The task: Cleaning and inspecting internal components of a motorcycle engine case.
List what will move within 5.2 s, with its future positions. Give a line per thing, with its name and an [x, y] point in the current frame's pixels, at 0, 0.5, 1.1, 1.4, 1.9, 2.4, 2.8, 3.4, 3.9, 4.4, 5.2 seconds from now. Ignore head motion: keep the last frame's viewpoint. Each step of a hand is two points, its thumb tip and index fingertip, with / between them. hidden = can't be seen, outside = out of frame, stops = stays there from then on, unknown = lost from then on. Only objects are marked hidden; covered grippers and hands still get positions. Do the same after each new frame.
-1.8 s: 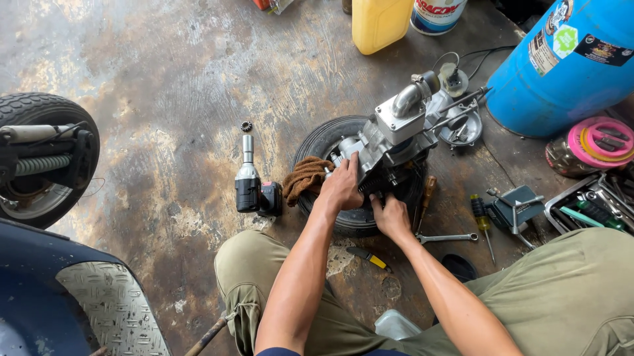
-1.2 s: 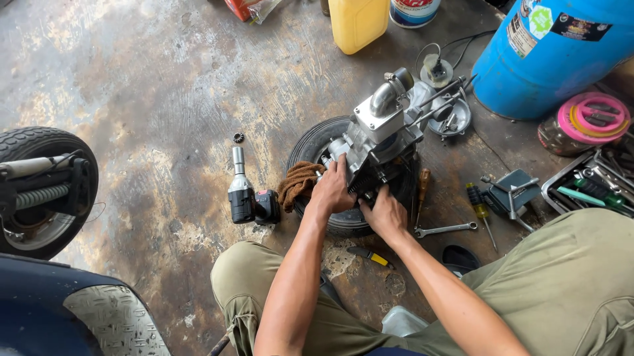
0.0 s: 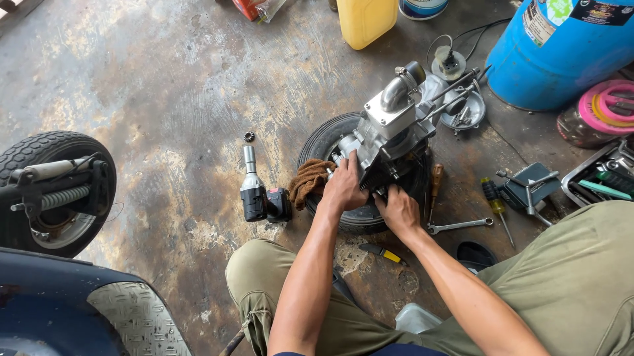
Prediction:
right hand: [374, 196]/[390, 195] [373, 195]/[393, 196] [377, 199]/[390, 198] [380, 190]/[377, 201] [375, 197]/[387, 195] [383, 187]/[378, 207] [374, 198]/[387, 201] [375, 196]/[389, 198] [378, 192]/[380, 211] [371, 193]/[386, 196] [371, 196]/[387, 193]

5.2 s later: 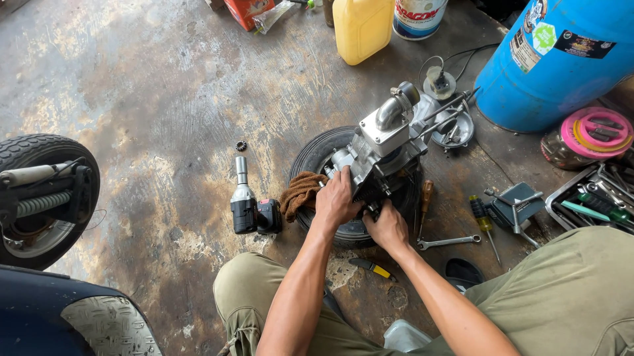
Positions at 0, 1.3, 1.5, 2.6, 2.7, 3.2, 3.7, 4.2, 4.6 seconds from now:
right hand: [365, 212]/[380, 208] [371, 209]/[378, 216] [372, 208]/[379, 216] [372, 204]/[383, 213] [370, 202]/[381, 211] [371, 208]/[381, 213] [376, 205]/[375, 221] [369, 209]/[381, 216] [373, 213]/[384, 215]

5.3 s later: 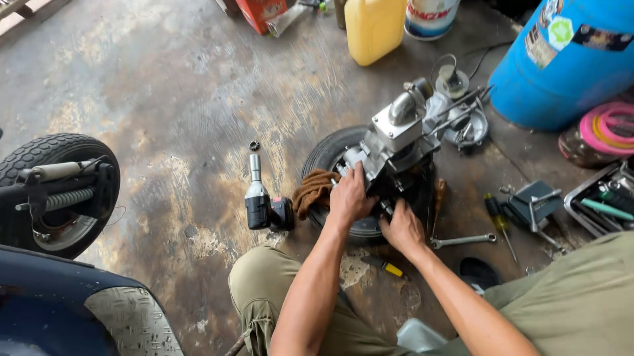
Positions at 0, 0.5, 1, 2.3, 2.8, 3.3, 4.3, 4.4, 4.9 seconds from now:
left hand: [375, 198]/[358, 162] [368, 207]/[356, 163] [366, 208]/[356, 165] [368, 205]/[356, 167] [383, 194]/[356, 170] [368, 205]/[356, 165] [368, 208]/[353, 164] [368, 207]/[355, 165] [376, 198]/[354, 167]
right hand: [382, 216]/[394, 208] [396, 231]/[400, 211] [376, 221]/[393, 209] [377, 211]/[390, 210] [387, 199]/[375, 212] [376, 208]/[390, 209] [378, 209]/[395, 203] [379, 209]/[394, 205] [386, 202]/[378, 217]

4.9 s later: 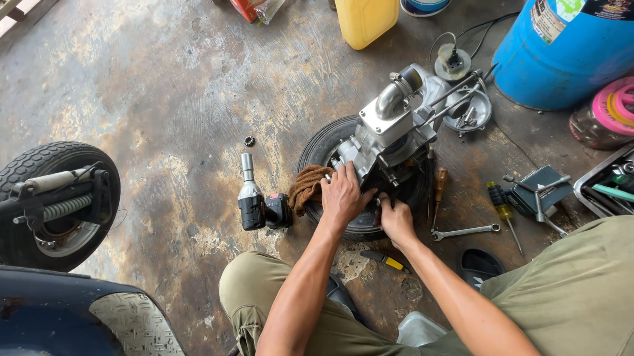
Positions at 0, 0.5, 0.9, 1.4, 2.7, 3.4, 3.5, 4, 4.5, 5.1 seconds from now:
left hand: [373, 193]/[349, 162] [366, 201]/[348, 160] [370, 196]/[349, 163] [368, 201]/[350, 162] [365, 203]/[350, 164] [374, 196]/[348, 164] [372, 202]/[349, 162] [370, 197]/[348, 164] [365, 204]/[349, 163] [366, 204]/[350, 164]
right hand: [383, 196]/[375, 211] [374, 204]/[392, 199] [377, 201]/[386, 207] [376, 201]/[392, 206] [376, 209]/[389, 202] [377, 201]/[384, 212] [372, 205]/[390, 200] stops

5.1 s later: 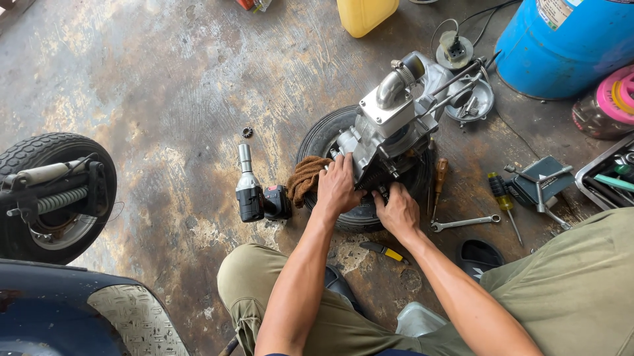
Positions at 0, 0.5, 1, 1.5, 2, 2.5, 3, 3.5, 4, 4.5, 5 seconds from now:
right hand: [374, 195]/[389, 194] [374, 194]/[388, 197] [381, 189]/[385, 198] [376, 193]/[392, 192] [377, 191]/[387, 200] [376, 193]/[390, 197] [376, 193]/[389, 199] [377, 193]/[388, 199] [376, 194]/[389, 195] [397, 179]/[401, 172] [396, 177]/[398, 175]

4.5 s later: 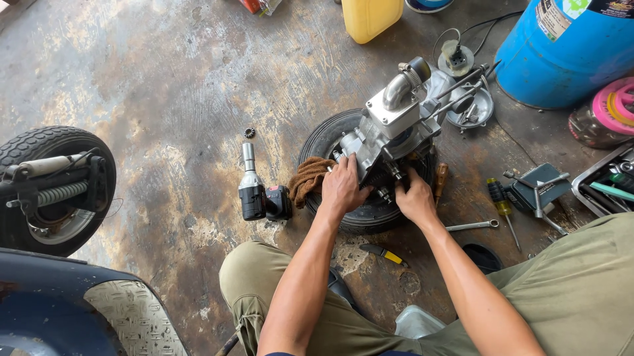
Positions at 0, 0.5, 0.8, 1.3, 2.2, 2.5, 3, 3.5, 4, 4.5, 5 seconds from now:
left hand: [369, 189]/[351, 154] [370, 190]/[351, 154] [370, 190]/[350, 154] [371, 188]/[352, 160] [374, 186]/[354, 165] [376, 185]/[354, 150] [375, 185]/[355, 152] [375, 184]/[355, 153] [375, 182]/[355, 153] [376, 169]/[357, 153] [378, 172]/[355, 152]
right hand: [400, 181]/[404, 174] [398, 179]/[401, 177] [384, 196]/[397, 200] [377, 200]/[389, 200] [383, 189]/[383, 206] [381, 198]/[398, 189] [378, 196]/[393, 192] [376, 197]/[395, 192] [377, 196]/[394, 193] [379, 201]/[400, 195] [385, 202]/[395, 204]

